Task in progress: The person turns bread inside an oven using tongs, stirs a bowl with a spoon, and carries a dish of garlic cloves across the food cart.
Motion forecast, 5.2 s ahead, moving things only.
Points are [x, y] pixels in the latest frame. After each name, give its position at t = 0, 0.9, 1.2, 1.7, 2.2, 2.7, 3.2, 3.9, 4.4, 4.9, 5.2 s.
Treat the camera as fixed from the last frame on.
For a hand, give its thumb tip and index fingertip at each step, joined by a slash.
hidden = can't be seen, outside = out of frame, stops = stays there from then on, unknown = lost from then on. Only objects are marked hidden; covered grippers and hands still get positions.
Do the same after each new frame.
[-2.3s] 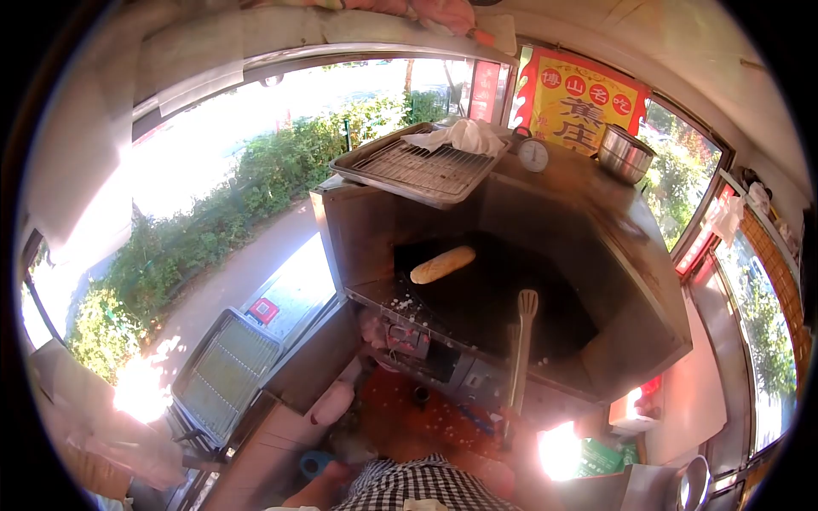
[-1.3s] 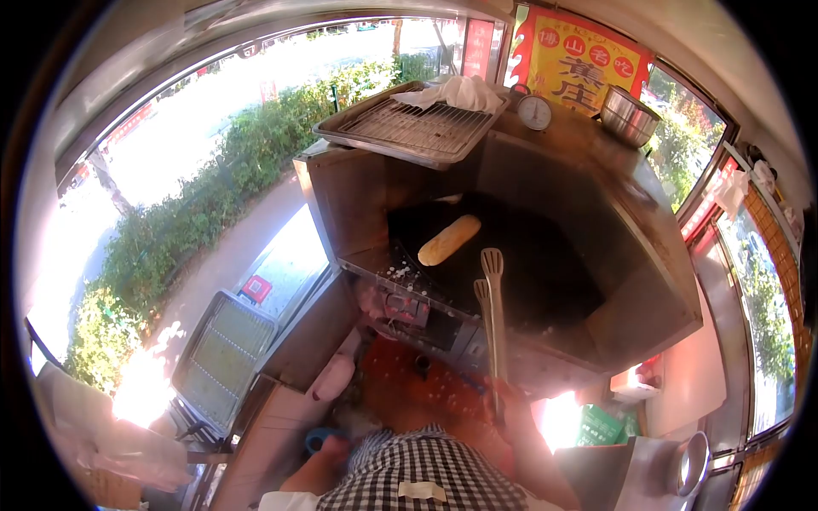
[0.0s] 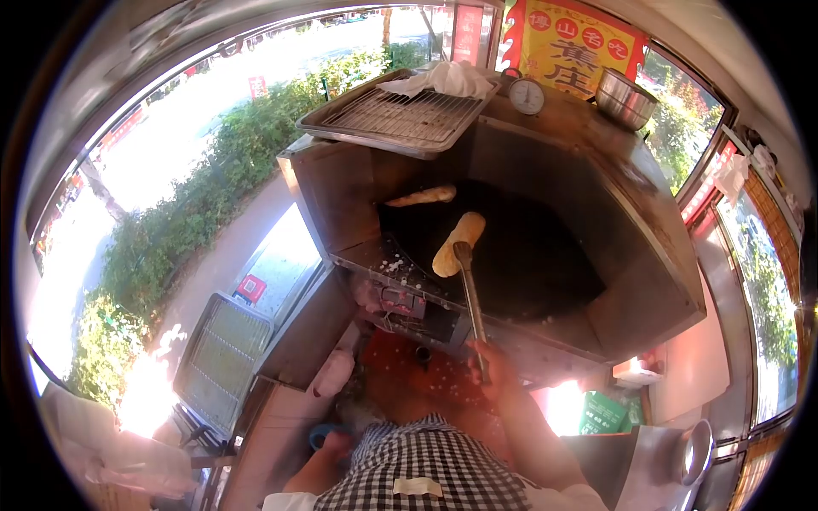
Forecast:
long metal tongs: [473, 310] [508, 329] [517, 328] [517, 320] [485, 321] [458, 314] [441, 308] [441, 296] [474, 305] stops
smooth pale long bread: [459, 244] [484, 252] stops
browned lumpy long bread: [422, 197] [422, 197] [422, 197] [422, 197] [422, 197] [422, 197] [422, 197] [423, 228] [450, 237] [463, 242] [463, 244]
left hand: [351, 439]/[351, 445] [357, 438]/[355, 442] [356, 440]/[355, 442] [355, 441]/[353, 446] [353, 439]/[350, 444] [350, 438]/[347, 443] [349, 435]/[345, 439] [342, 435]/[341, 435] stops
right hand: [481, 341]/[473, 346] [510, 370]/[503, 373] [513, 369]/[506, 371] [513, 367]/[505, 367] [491, 372]/[483, 373] [469, 366]/[461, 368] [453, 354]/[443, 357] [446, 329]/[439, 334] [473, 338]/[467, 341] stops

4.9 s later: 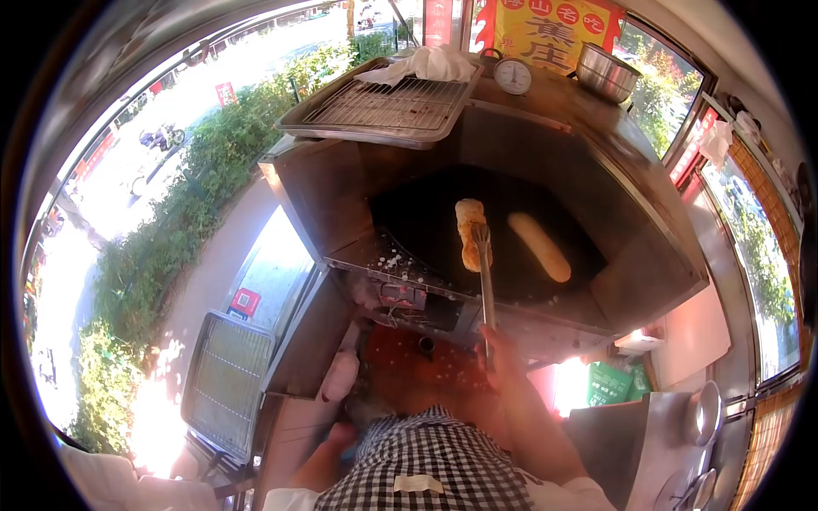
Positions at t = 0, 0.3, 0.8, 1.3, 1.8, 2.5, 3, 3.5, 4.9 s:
long metal tongs: [487, 291] [484, 290] [501, 284] [503, 283] [501, 283] [521, 330] [511, 327] [554, 324] [577, 326]
browned lumpy long bread: [472, 234] [471, 235] [490, 233] [494, 228] [480, 236] [494, 239] [490, 238] [516, 230] [516, 230]
left hand: [357, 433]/[355, 434] [356, 437]/[353, 439] [353, 438]/[356, 441] [356, 435]/[354, 435] [353, 440]/[352, 441] [365, 432]/[362, 434] [367, 434]/[365, 435] [370, 440]/[367, 441] [383, 448]/[377, 445]
right hand: [488, 325]/[486, 334] [485, 324]/[482, 330] [503, 315]/[495, 319] [507, 323]/[521, 319] [503, 341]/[510, 341] [530, 378]/[525, 384] [522, 369]/[515, 370] [557, 366]/[551, 368] [585, 372]/[581, 376]

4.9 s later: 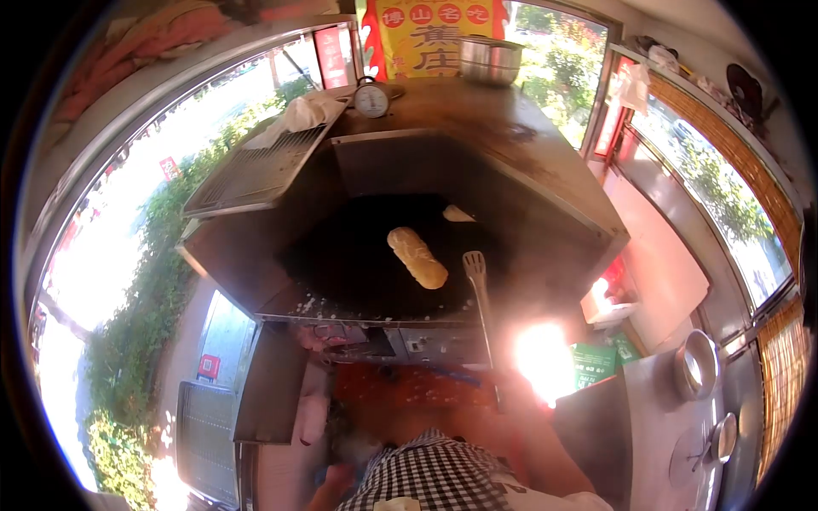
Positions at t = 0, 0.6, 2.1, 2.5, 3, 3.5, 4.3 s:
long metal tongs: [487, 326] [598, 322] [634, 421] [640, 424] stops
left hand: [355, 476]/[349, 475] [394, 454]/[390, 454] [424, 457]/[420, 454] [455, 457]/[449, 454] [451, 459]/[447, 459] [548, 499]/[542, 498] outside
right hand: [493, 373]/[492, 378] [606, 395]/[614, 374] [643, 445]/[633, 448] [638, 458]/[628, 458] outside outside unknown

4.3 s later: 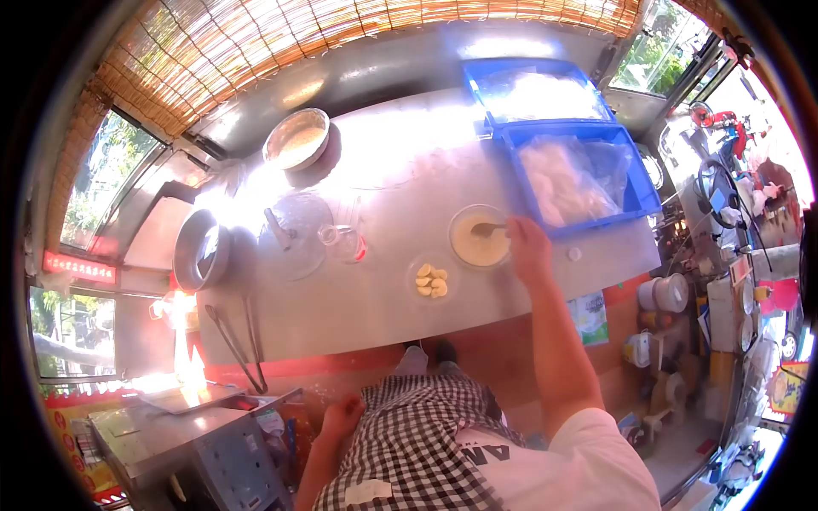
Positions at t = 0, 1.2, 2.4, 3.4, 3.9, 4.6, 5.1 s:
metal spoon: [492, 229] [492, 231] [493, 240] [508, 228] [494, 233] [513, 247] [513, 247]
left hand: [362, 406]/[357, 400] [371, 328]/[372, 313] [426, 311]/[422, 297] [424, 304]/[420, 293] [418, 295]/[414, 285] [410, 283]/[399, 281] [411, 291]/[406, 295]
right hand: [513, 226]/[511, 223] [496, 243]/[496, 239] [517, 247]/[514, 241] [528, 237]/[526, 233] [524, 238]/[518, 236] [513, 263]/[514, 266] [472, 295]/[471, 299]

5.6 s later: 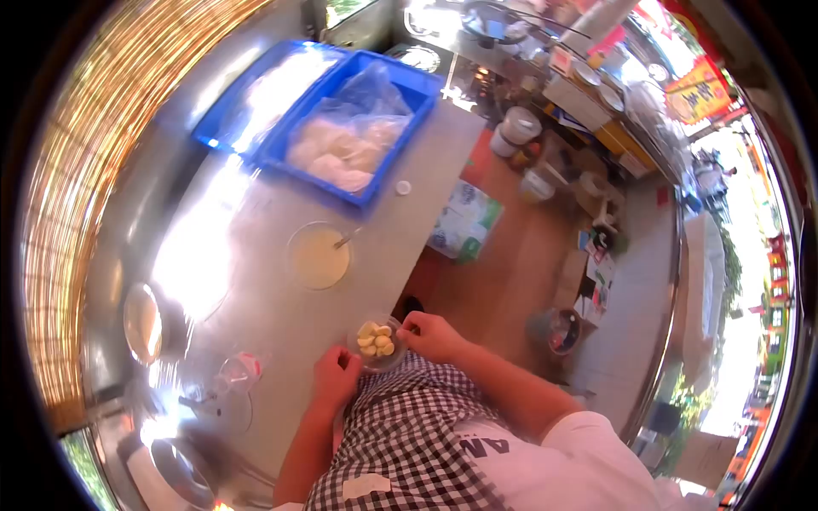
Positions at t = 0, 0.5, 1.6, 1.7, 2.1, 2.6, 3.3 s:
clear dish of garlic cloves: [376, 341] [488, 325] [609, 309] [613, 311] [611, 303] [611, 292] [617, 286]
left hand: [355, 358]/[348, 362] [438, 334]/[429, 337] [486, 272]/[477, 273] [500, 262]/[492, 264] [532, 284]/[523, 285] [543, 292]/[536, 294] [557, 292]/[552, 297]
right hand: [395, 340]/[401, 338] [511, 331]/[510, 331] [602, 325]/[600, 327] [603, 326]/[602, 328] [601, 318]/[599, 319] [601, 305]/[598, 305] [598, 299]/[596, 299]

